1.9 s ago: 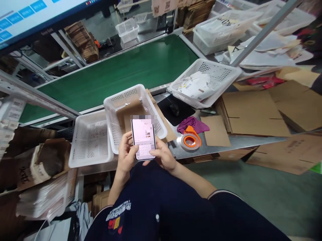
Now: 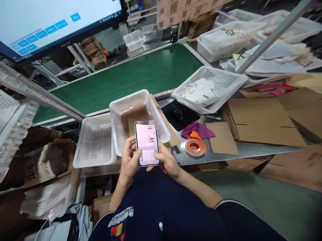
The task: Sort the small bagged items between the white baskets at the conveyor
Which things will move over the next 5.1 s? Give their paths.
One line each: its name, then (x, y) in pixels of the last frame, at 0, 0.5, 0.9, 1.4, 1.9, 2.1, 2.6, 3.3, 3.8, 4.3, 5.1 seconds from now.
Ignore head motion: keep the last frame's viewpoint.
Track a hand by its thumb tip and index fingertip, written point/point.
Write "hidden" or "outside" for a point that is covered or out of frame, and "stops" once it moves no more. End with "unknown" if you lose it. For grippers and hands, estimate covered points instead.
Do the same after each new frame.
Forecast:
left hand: (142, 149)/(139, 137) (149, 155)/(139, 136) (146, 152)/(140, 136) (146, 151)/(139, 137) (147, 151)/(140, 136) (147, 151)/(140, 137) (143, 150)/(139, 138) (144, 154)/(138, 138) stops
right hand: (151, 154)/(145, 141) (149, 155)/(145, 141) (150, 156)/(146, 141) (147, 156)/(145, 141) (148, 151)/(145, 139) (148, 151)/(145, 140) (147, 153)/(145, 142) (147, 156)/(145, 142) (146, 162)/(146, 142) (147, 159)/(146, 142) (146, 156)/(145, 141)

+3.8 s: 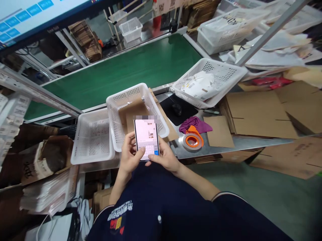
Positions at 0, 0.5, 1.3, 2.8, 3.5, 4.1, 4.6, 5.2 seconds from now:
left hand: (146, 148)/(138, 133) (143, 148)/(139, 133) (145, 149)/(137, 134) (140, 143)/(137, 132) (147, 148)/(139, 132) stops
right hand: (145, 157)/(145, 138) (147, 155)/(145, 137) (145, 151)/(144, 136) (146, 150)/(144, 137) (147, 148)/(145, 135) (149, 150)/(147, 136) (148, 152)/(146, 137) (145, 149)/(143, 136)

